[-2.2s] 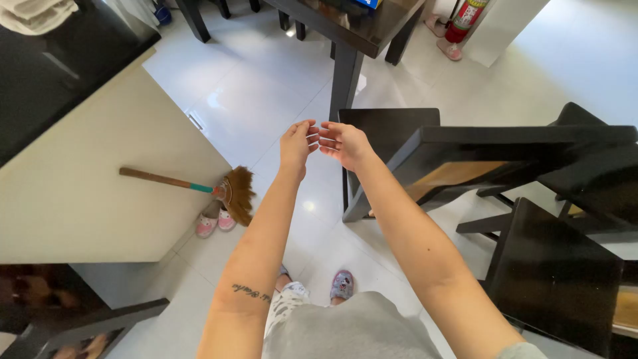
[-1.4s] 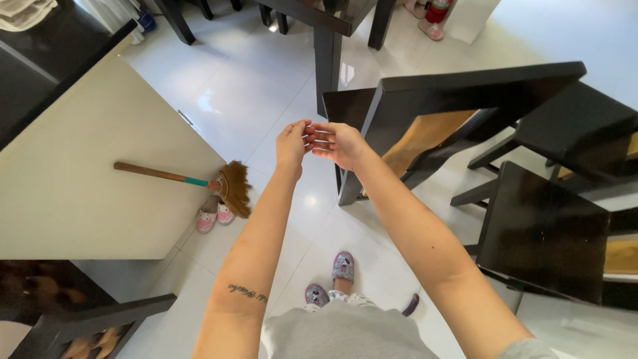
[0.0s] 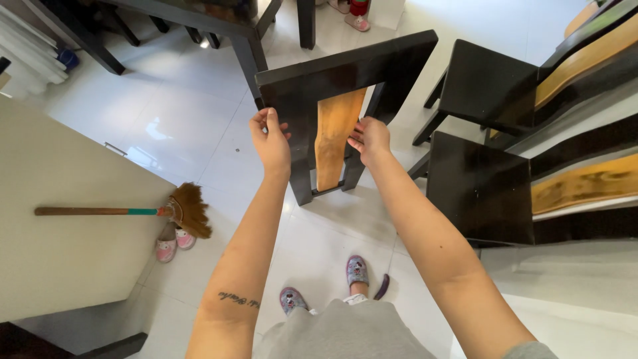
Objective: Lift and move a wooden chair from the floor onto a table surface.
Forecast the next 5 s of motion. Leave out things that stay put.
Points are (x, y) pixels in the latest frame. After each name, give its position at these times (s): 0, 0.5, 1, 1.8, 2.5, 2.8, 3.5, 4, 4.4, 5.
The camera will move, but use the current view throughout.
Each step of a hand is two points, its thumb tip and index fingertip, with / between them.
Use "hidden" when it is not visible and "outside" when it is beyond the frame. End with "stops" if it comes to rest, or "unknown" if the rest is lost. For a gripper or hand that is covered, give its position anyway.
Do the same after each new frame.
black wooden chair with tan back slat: (337, 122) (337, 122) (325, 122) (318, 126) (301, 126) (290, 130) (272, 128) (279, 125) (281, 128) (271, 128)
left hand: (272, 111)/(271, 111) (294, 81)/(270, 90) (301, 49)/(252, 78) (283, 46)/(233, 81) (249, 41)/(203, 67) (225, 43)/(183, 66) (179, 31)/(147, 60) (234, 44)/(193, 60) (256, 44)/(197, 60) (237, 43)/(181, 59)
right hand: (363, 119)/(360, 118) (395, 99)/(429, 73) (393, 77)/(408, 58) (387, 81)/(387, 64) (357, 89)/(360, 78) (337, 98)/(345, 86) (304, 99)/(305, 90) (313, 98)/(315, 90) (313, 101)/(316, 91) (300, 101)/(302, 89)

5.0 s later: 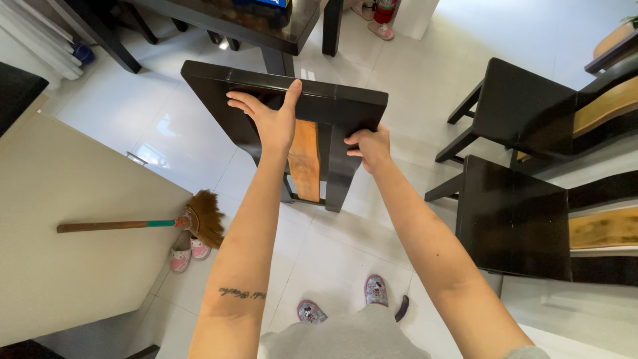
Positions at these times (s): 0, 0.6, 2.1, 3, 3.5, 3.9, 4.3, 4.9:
black wooden chair with tan back slat: (297, 144) (283, 143) (302, 134) (292, 129) (288, 140) (277, 146) (271, 147) (270, 158)
left hand: (296, 83)/(229, 94) (273, 83)/(209, 92) (302, 75)/(236, 83) (286, 70)/(224, 78) (214, 63)/(174, 67) (179, 63)/(194, 73) (170, 65)/(190, 86) (160, 94)/(173, 115)
right hand: (351, 137)/(353, 124) (333, 142)/(337, 127) (353, 136)/(355, 124) (344, 127)/(346, 114) (346, 135)/(356, 122) (376, 109)/(368, 101) (365, 105)/(359, 118) (369, 95)/(362, 109)

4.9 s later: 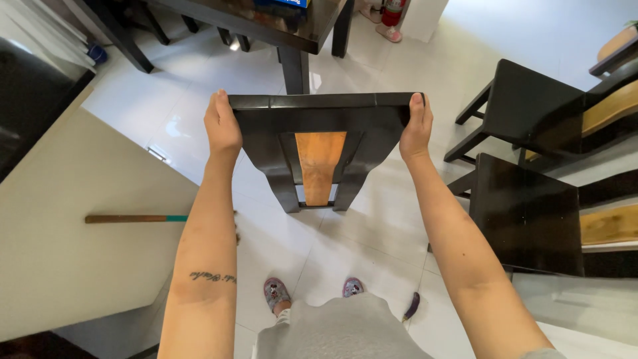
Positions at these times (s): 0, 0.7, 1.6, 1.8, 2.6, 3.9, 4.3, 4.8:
black wooden chair with tan back slat: (319, 154) (329, 175) (335, 166) (331, 161) (262, 152) (147, 161) (136, 165) (148, 170)
left hand: (219, 92)/(228, 112) (228, 133)/(236, 152) (283, 109)/(223, 136) (276, 104)/(218, 129) (193, 87)/(137, 98) (71, 81)/(27, 78) (42, 80)/(30, 86) (59, 91)/(45, 97)
right hand: (419, 94)/(408, 108) (422, 93)/(413, 84) (424, 86)/(416, 87) (417, 84)/(410, 85) (332, 92)/(330, 96) (206, 124)/(203, 126) (206, 125)/(203, 127) (226, 125)/(223, 128)

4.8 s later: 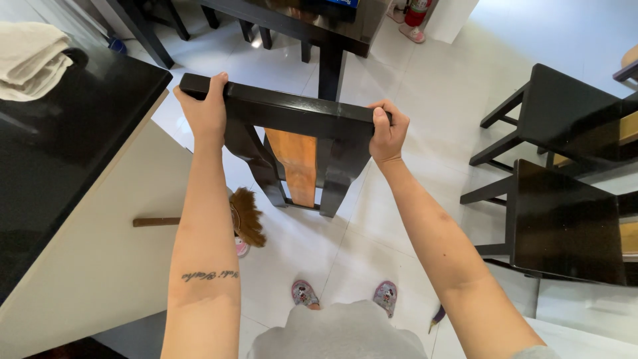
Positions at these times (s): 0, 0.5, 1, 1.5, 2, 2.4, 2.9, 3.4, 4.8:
black wooden chair with tan back slat: (294, 152) (300, 151) (308, 149) (300, 140) (285, 133) (276, 129) (271, 134) (274, 137) (307, 129)
left hand: (223, 75)/(200, 82) (280, 82)/(222, 115) (320, 83)/(249, 112) (309, 71)/(238, 95) (287, 64)/(218, 81) (272, 60)/(204, 74) (266, 66)/(196, 77) (264, 72)/(199, 83) (289, 76)/(241, 63)
right hand: (379, 108)/(369, 113) (385, 107)/(375, 112) (401, 103)/(391, 111) (388, 93)/(381, 103) (363, 85)/(362, 99) (342, 86)/(341, 99) (333, 94)/(331, 104) (331, 99)/(329, 107) (317, 95)/(312, 84)

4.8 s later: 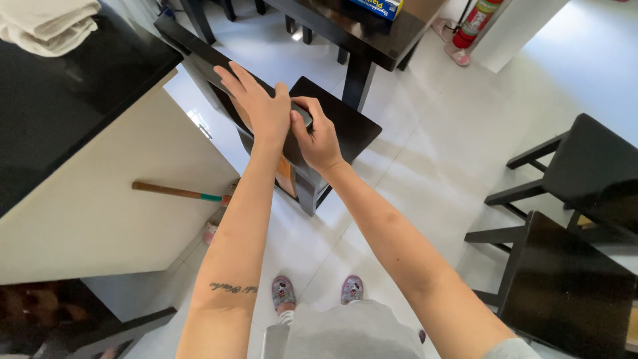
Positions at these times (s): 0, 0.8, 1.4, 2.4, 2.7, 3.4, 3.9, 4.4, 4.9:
black wooden chair with tan back slat: (282, 143) (301, 142) (294, 136) (283, 128) (277, 132) (242, 136) (231, 136) stops
left hand: (279, 85)/(230, 62) (277, 83)/(230, 61) (278, 84)/(231, 61) (271, 77)/(212, 65) (276, 79)/(215, 65) (260, 92)/(242, 68) (261, 78)/(197, 55) (267, 77)/(220, 54) (258, 71)/(205, 43)
right hand: (292, 113)/(292, 100) (295, 115)/(292, 92) (293, 115)/(292, 94) (286, 108)/(283, 85) (289, 111)/(285, 88) (294, 122)/(292, 118) (302, 121)/(299, 124) (310, 116)/(308, 120) (313, 110)/(311, 127)

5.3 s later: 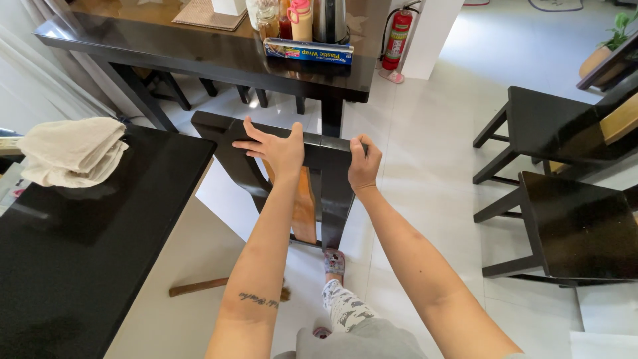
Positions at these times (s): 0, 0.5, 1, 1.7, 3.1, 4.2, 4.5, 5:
black wooden chair with tan back slat: (291, 183) (289, 181) (286, 177) (289, 173) (345, 153) (342, 146) (343, 147) (347, 139)
left hand: (296, 125)/(243, 117) (299, 122)/(245, 114) (295, 118)/(242, 110) (297, 114)/(245, 107) (338, 109)/(281, 122) (331, 106)/(276, 119) (330, 108)/(276, 120) (325, 105)/(270, 116)
right hand: (355, 139)/(354, 151) (356, 134)/(353, 145) (352, 131)/(348, 139) (355, 127)/(350, 138) (357, 128)/(345, 115) (357, 123)/(341, 118) (358, 124)/(337, 114) (349, 122)/(329, 111)

